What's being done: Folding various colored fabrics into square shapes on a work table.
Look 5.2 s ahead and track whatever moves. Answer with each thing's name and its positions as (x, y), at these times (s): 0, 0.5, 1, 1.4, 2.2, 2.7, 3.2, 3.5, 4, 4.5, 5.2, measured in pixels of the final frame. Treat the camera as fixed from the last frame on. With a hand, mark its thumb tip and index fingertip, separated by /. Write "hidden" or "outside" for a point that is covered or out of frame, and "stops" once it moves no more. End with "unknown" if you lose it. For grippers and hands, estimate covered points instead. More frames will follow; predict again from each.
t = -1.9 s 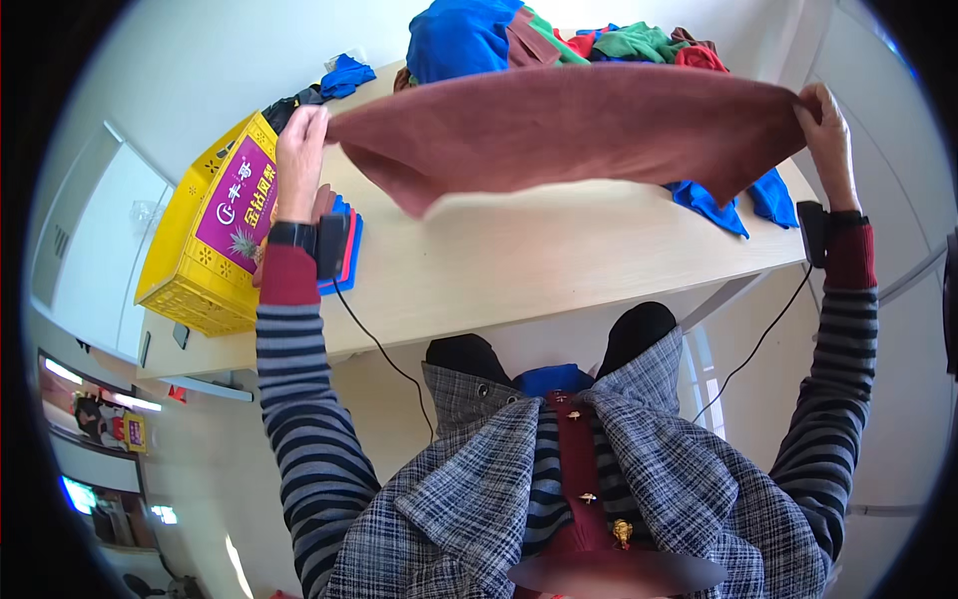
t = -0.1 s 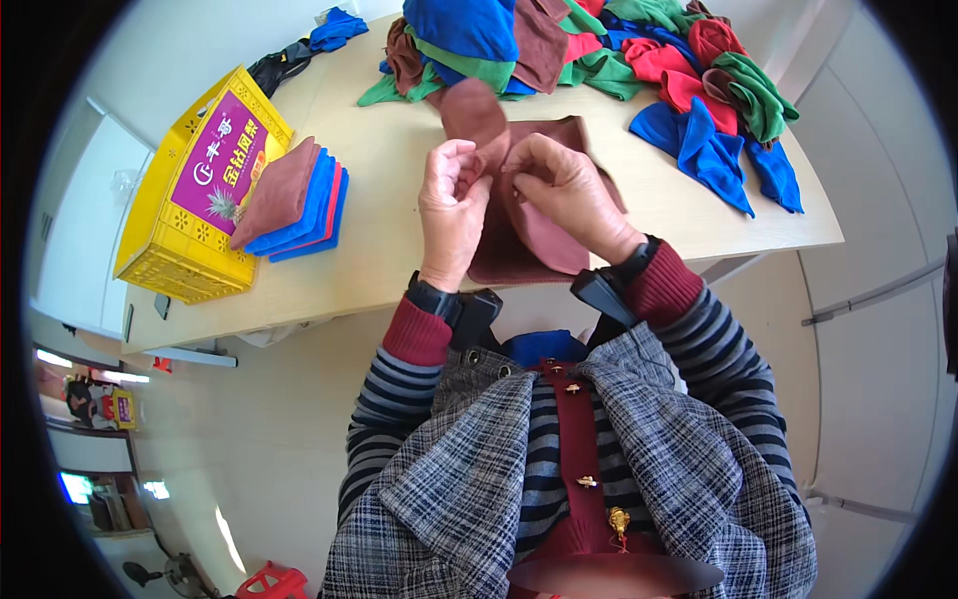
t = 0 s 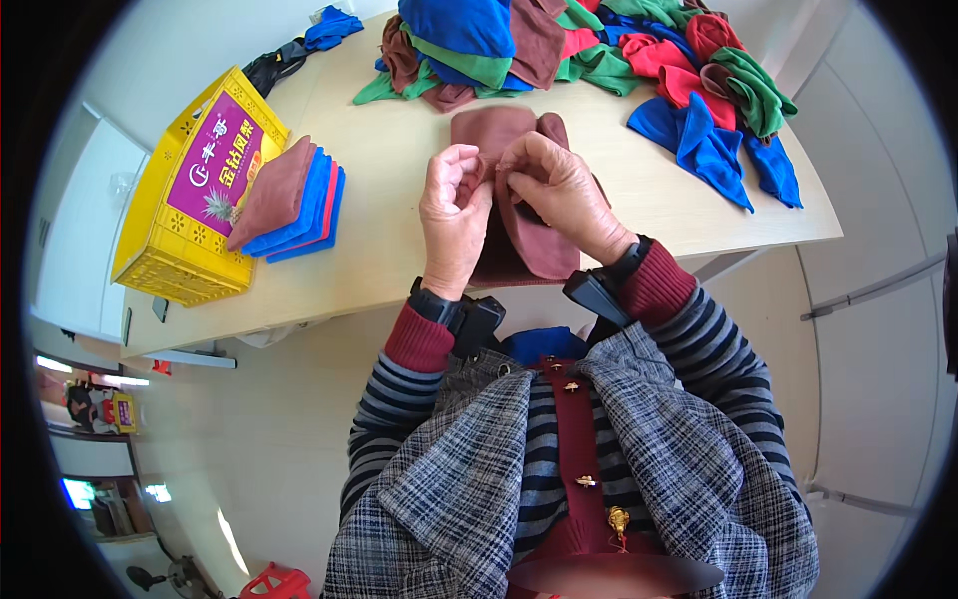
reddish-brown cloth: (516, 202) (515, 212) (519, 212) (520, 213) (522, 193) (554, 182) (525, 166) (568, 160) (591, 168) (489, 110) (508, 144)
left hand: (489, 180)/(474, 150) (489, 197)/(483, 163) (490, 203)/(489, 167) (488, 209)/(491, 173) (500, 289)/(500, 266) (396, 234)/(389, 224) (341, 170)/(327, 164) (397, 203)/(370, 197) (467, 177)/(462, 163) (360, 116)/(361, 115) (355, 78)/(357, 75)
right hand: (510, 182)/(498, 163) (511, 191)/(494, 161) (511, 198)/(495, 178) (512, 193)/(499, 182) (554, 119)/(547, 111) (673, 62)/(663, 54) (715, 62)/(703, 50) (740, 59)/(726, 45) (725, 28)/(712, 18) (674, 28)/(664, 21) (665, 32)/(654, 27)

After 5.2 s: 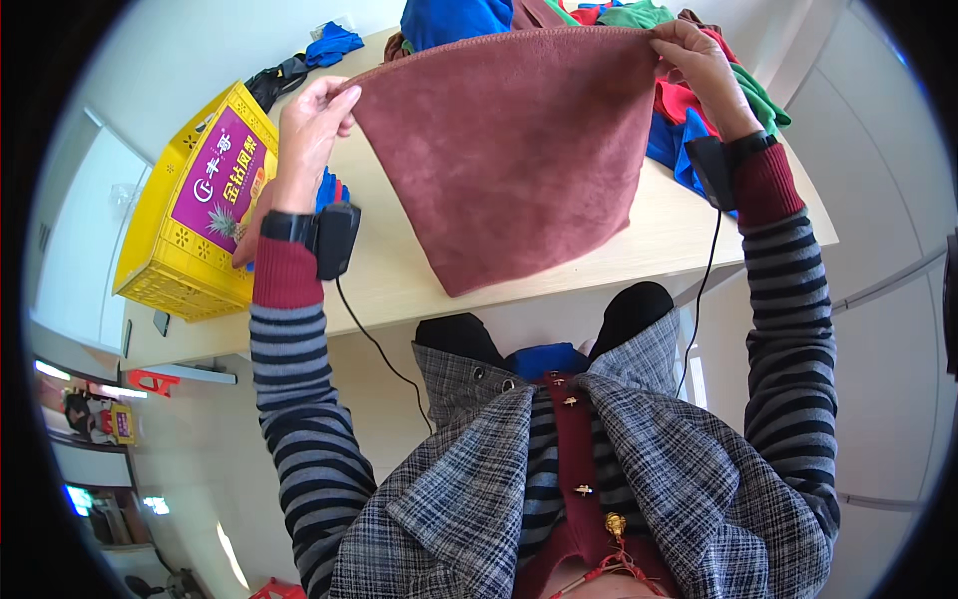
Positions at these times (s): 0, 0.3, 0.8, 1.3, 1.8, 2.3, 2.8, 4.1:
reddish-brown cloth: (509, 153) (512, 81) (511, 211) (512, 218) (514, 229) stops
left hand: (357, 85)/(359, 83) (349, 66)/(351, 62) (405, 288)/(408, 280) (409, 301)/(409, 295) (405, 309)/(408, 300) (441, 249)/(440, 217) (450, 266)/(443, 228) (470, 205)/(458, 176)
right hand: (660, 39)/(649, 35) (693, 47)/(690, 44) (610, 271)/(605, 265) (618, 280)/(615, 277) (615, 289)/(614, 285) (470, 238)/(479, 204) (563, 202)/(579, 174) (555, 209)/(575, 179)

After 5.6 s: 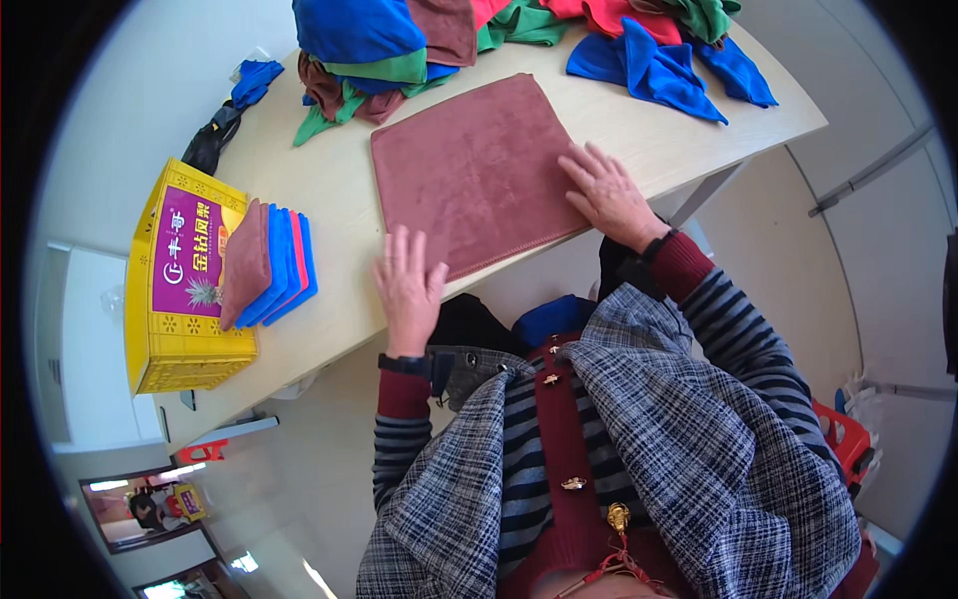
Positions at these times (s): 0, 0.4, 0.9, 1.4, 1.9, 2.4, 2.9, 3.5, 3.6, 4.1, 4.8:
reddish-brown cloth: (474, 177) (469, 181) (474, 180) (460, 198) (448, 211) (460, 231) (450, 218) (444, 227) (442, 227) (454, 219) (453, 216)
left hand: (433, 264)/(410, 234) (423, 285)/(405, 258) (404, 286)/(396, 257) (491, 287)/(485, 257) (433, 316)/(432, 297) (411, 342)/(408, 330) (367, 259)/(367, 259) (370, 292)/(362, 293) (370, 293)/(358, 291) (434, 257)/(409, 227) (431, 257)/(393, 234)
right hand: (570, 189)/(566, 155) (566, 210)/(559, 174) (579, 230)/(561, 196) (510, 282)/(500, 270) (565, 179)/(546, 165) (592, 209)/(579, 206) (499, 138)/(511, 135) (526, 156)/(531, 153) (526, 157)/(531, 152) (434, 245)/(425, 211) (486, 161)/(487, 127)

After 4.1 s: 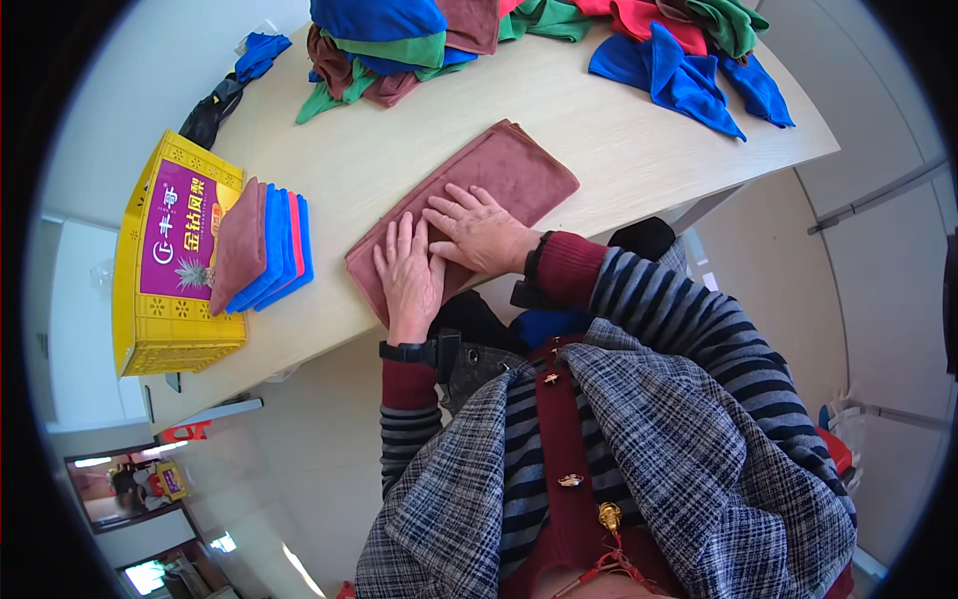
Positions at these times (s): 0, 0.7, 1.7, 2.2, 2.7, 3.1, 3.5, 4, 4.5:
reddish-brown cloth: (464, 214) (463, 211) (454, 225) (455, 224) (453, 232) (436, 240) (463, 207) (490, 192) (499, 192)
left hand: (440, 252)/(416, 219) (437, 252)/(399, 224) (443, 267)/(417, 238) (390, 289)/(359, 275) (386, 281)/(376, 275) (356, 285)/(350, 259) (410, 197)/(380, 161) (495, 154)/(461, 117) (477, 199)/(460, 169)
right hand: (442, 240)/(434, 204) (502, 157)/(505, 122) (469, 237)/(458, 199) (566, 167)/(565, 134) (466, 225)/(454, 186) (449, 250)/(440, 209) (451, 256)/(443, 217) (498, 305)/(479, 263) (502, 298)/(486, 260)

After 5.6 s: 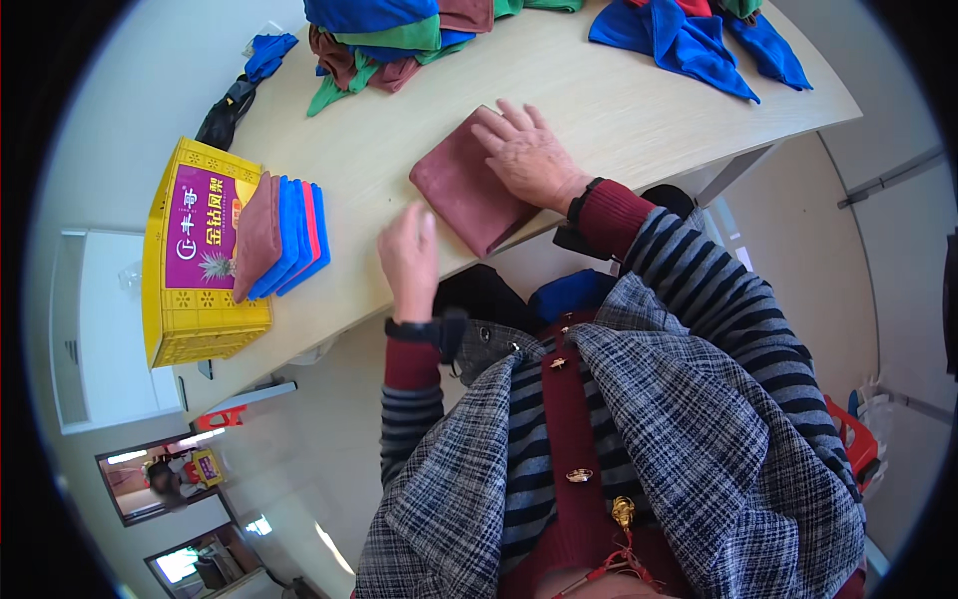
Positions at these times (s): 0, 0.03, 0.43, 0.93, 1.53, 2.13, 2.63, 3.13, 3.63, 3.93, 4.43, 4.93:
left hand: (437, 220)/(416, 194) (422, 210)/(406, 189) (420, 161)/(418, 158) (434, 183)/(420, 169) (478, 235)/(475, 201) (468, 270)/(465, 231) (464, 217)/(435, 190) (463, 224)/(434, 197) (501, 229)/(471, 187) (500, 233)/(474, 191) (497, 234)/(478, 193) (502, 241)/(487, 198)
right hand: (485, 159)/(482, 124) (481, 160)/(477, 125) (472, 175)/(468, 139) (472, 173)/(468, 139) (474, 173)/(471, 138) (476, 171)/(472, 137) (449, 201)/(437, 170) (494, 160)/(489, 129) (546, 151)/(557, 143) (540, 153)/(550, 147) (550, 159)/(555, 152) (457, 186)/(453, 156)

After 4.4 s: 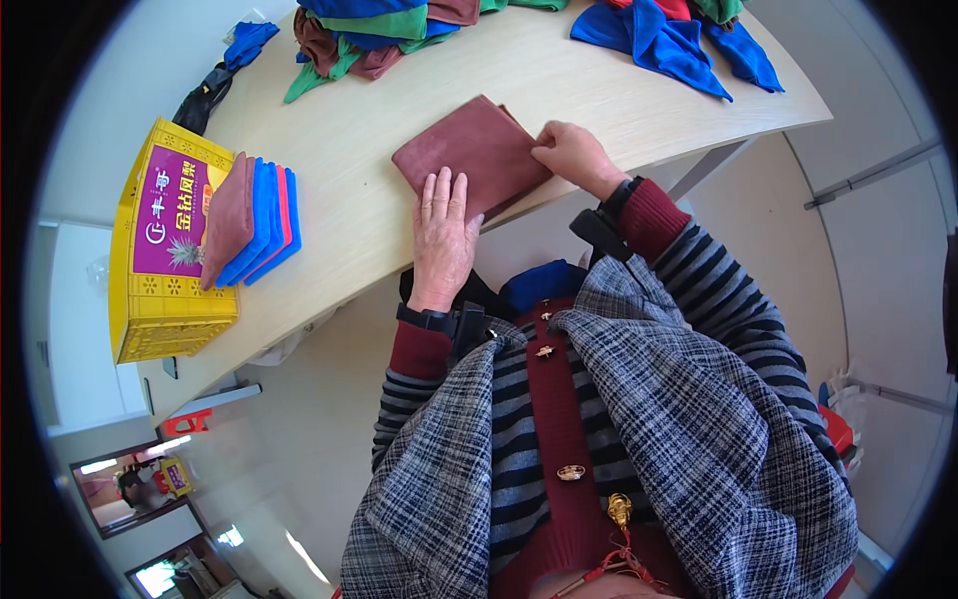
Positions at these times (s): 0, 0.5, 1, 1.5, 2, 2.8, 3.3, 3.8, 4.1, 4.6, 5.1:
reddish-brown cloth: (473, 159) (474, 159) (466, 164) (469, 165) (472, 160) (472, 168) (468, 169) (457, 225) (429, 241) (184, 198) (200, 212)
left hand: (478, 217)/(462, 175) (483, 224)/(471, 181) (462, 234)/(453, 202) (467, 166)/(441, 133) (490, 195)/(459, 147) (483, 193)/(435, 155) (463, 208)/(421, 177) (438, 257)/(448, 253) (399, 248)/(408, 236) (175, 218)/(184, 203) (186, 224)/(195, 216)
right hand: (534, 147)/(538, 141) (441, 168)/(439, 140) (464, 150)/(465, 118) (475, 147)/(474, 115) (492, 138)/(489, 108) (454, 172)/(444, 140) (476, 148)/(472, 113) (463, 203)/(446, 168) (495, 182)/(481, 156) unknown

